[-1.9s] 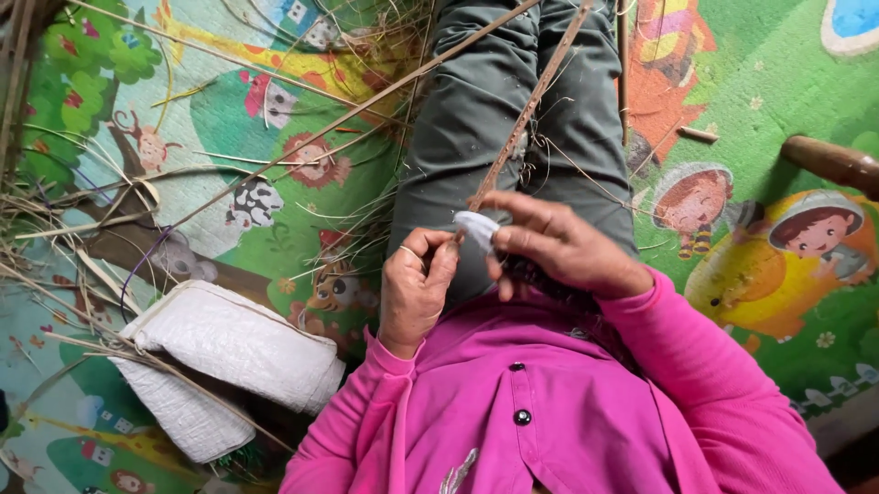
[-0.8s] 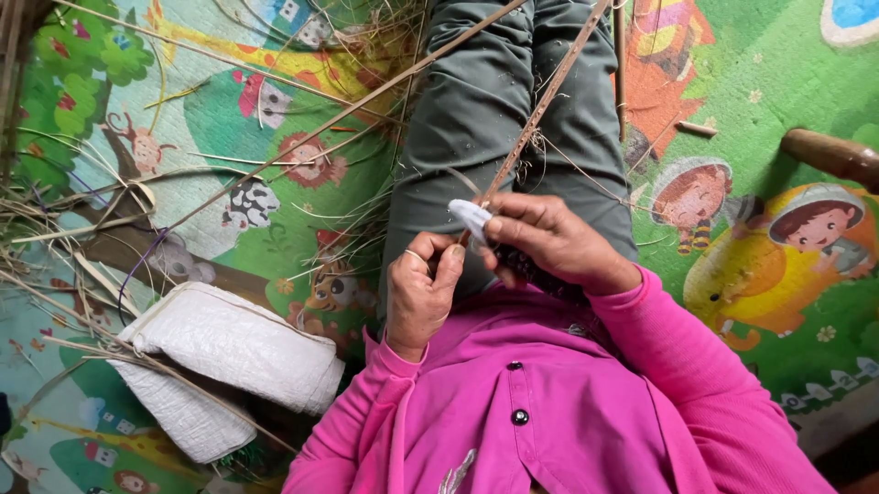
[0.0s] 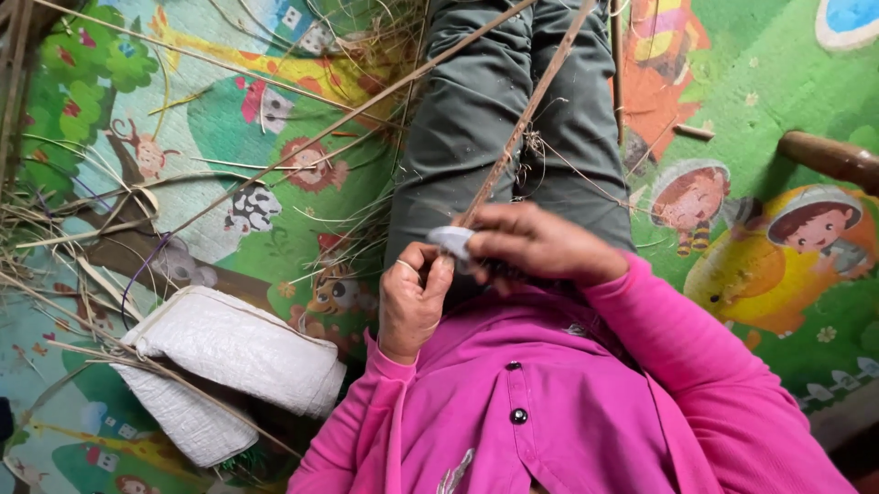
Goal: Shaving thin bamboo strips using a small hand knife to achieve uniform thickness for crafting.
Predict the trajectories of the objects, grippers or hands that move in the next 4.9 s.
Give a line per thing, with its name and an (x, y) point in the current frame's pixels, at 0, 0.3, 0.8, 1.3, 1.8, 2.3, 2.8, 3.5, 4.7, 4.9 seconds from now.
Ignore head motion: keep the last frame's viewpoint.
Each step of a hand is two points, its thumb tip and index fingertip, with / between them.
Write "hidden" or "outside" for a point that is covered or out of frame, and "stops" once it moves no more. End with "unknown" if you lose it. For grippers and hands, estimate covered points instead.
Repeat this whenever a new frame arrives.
small knife with dark handle: (481, 258) (514, 206) (580, 110) (547, 194) (482, 240) (524, 194) (635, 58) (459, 243) (469, 244) (470, 236)
thin flat bamboo strip: (523, 123) (531, 129) (520, 141) (461, 109) (527, 110) (535, 125) (529, 142) (512, 113) (505, 123) (504, 121)
left hand: (448, 262)/(450, 264) (446, 268)/(450, 268) (422, 295)/(424, 297) (418, 240)/(427, 229) (446, 247)/(453, 243) (437, 272)/(447, 270) (409, 299)/(418, 297) (436, 247)/(434, 248) (442, 251)/(447, 247) (442, 247)/(448, 249)
right hand: (479, 232)/(477, 248) (504, 194)/(503, 212) (578, 91)/(568, 93) (538, 184)/(533, 182) (477, 231)/(466, 245) (522, 173)/(520, 195) (648, 23)/(640, 27) (459, 229)/(440, 225) (468, 235)/(454, 244) (465, 228)/(450, 235)

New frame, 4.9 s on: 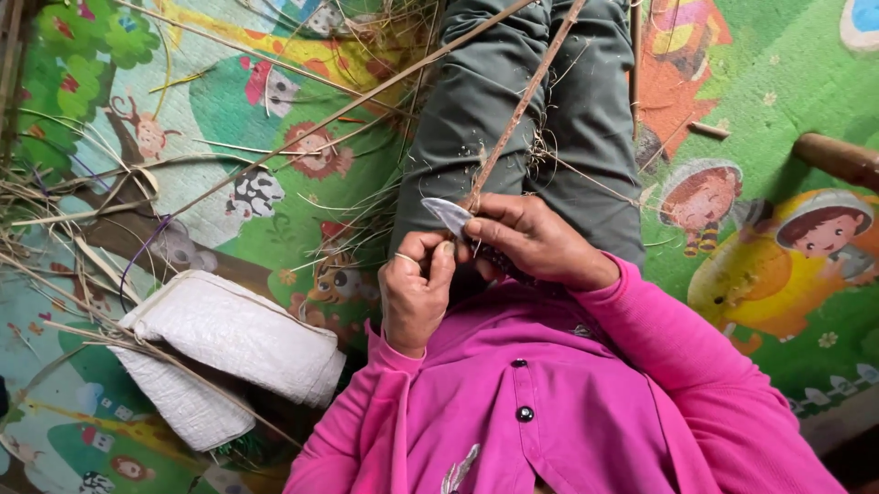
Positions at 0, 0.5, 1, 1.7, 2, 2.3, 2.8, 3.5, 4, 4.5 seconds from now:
small knife with dark handle: (477, 236) (516, 202) (493, 231) (633, 74) (554, 181) (518, 208) (487, 217) (477, 227) (515, 207) (560, 189)
thin flat bamboo strip: (516, 118) (527, 132) (520, 131) (528, 142) (454, 117) (431, 114) (382, 152) (382, 152) (382, 152) (373, 128)
left hand: (446, 246)/(453, 248) (442, 270)/(447, 266) (441, 268)/(446, 265) (421, 291)/(423, 289) (408, 253)/(416, 247) (433, 212)/(399, 171) (483, 207)/(466, 183) (474, 228)/(468, 197) (376, 208)/(365, 173) (373, 248)/(376, 234)
right hand: (471, 228)/(456, 234) (518, 179)/(505, 186) (485, 218)/(484, 237) (628, 50)/(610, 38) (554, 145)/(534, 118) (514, 193)/(505, 159) (481, 240)/(471, 157) (475, 269)/(473, 187) (504, 212)/(490, 170) (570, 153)/(552, 144)

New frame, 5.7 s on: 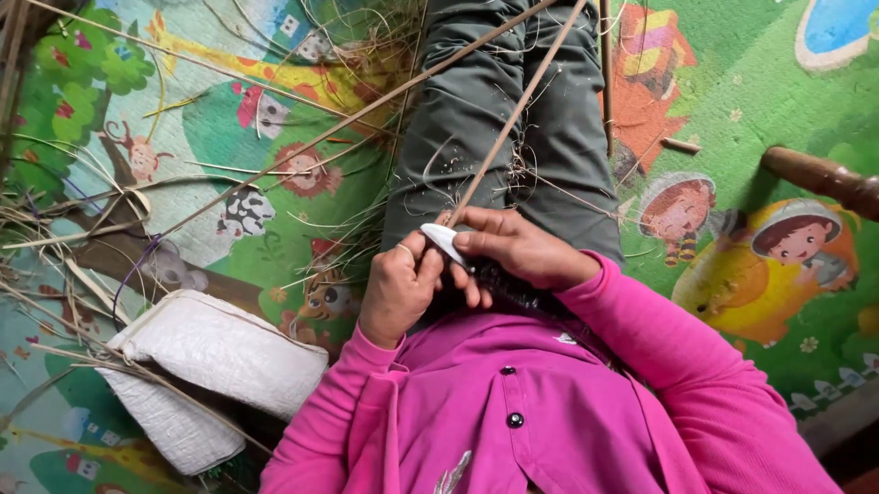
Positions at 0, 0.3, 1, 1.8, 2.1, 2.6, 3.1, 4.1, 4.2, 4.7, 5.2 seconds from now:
small knife with dark handle: (474, 265) (473, 257) (502, 178) (479, 245) (490, 236) (595, 91) (467, 266) (466, 259) (466, 259) (533, 197) (512, 205)
thin flat bamboo strip: (515, 117) (517, 118) (488, 150) (502, 135) (513, 135) (502, 153) (502, 125) (517, 117) (529, 116) (546, 128) (532, 118)
left hand: (441, 249)/(444, 253) (442, 249)/(439, 247) (409, 302)/(414, 300) (425, 275)/(436, 272) (431, 273)/(441, 288) (388, 312)/(398, 313) (423, 261)/(436, 246) (432, 258)/(435, 243) (438, 257)/(441, 249) (418, 287)/(421, 272) (428, 267)/(432, 253)
right hand: (464, 232)/(438, 225) (463, 233)/(442, 235) (494, 153)/(487, 163) (473, 217)/(458, 224) (475, 215)/(470, 235) (584, 58)/(582, 71) (459, 248)/(428, 233) (461, 233)/(435, 219) (458, 238)/(434, 232) (521, 166)/(503, 170) (509, 178)/(484, 162)

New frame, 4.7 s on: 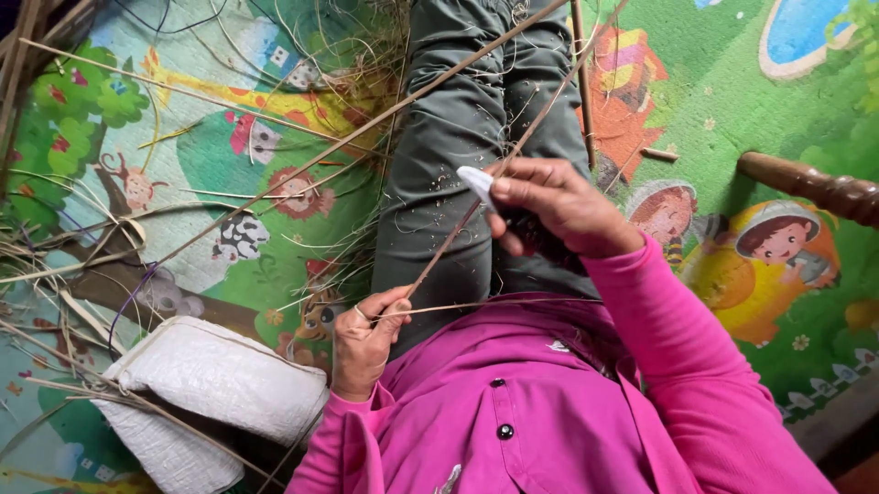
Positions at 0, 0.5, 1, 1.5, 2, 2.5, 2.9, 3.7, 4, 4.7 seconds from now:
small knife with dark handle: (511, 213) (492, 221) (493, 236) (503, 211) (557, 132) (468, 245) (471, 243) (501, 213) (537, 162) (493, 219)
thin flat bamboo strip: (519, 148) (507, 139) (517, 144) (498, 152) (496, 162) (479, 145) (497, 147) (497, 159) (496, 165) (494, 154)
left hand: (407, 304)/(409, 289) (416, 284)/(419, 270) (420, 289)/(425, 270) (410, 303)/(414, 282) (399, 329)/(400, 305) (413, 285)/(418, 275) (421, 279)/(423, 271) (411, 299)/(414, 293) (398, 314)/(401, 306) (413, 291)/(420, 270)
right hand: (498, 185)/(482, 189) (488, 196)/(464, 182) (485, 213)/(458, 210) (493, 186)/(467, 181) (546, 106)/(525, 106) (464, 220)/(447, 223) (462, 222)/(450, 233) (489, 182)/(479, 193) (530, 134)/(515, 136) (483, 198)/(457, 193)

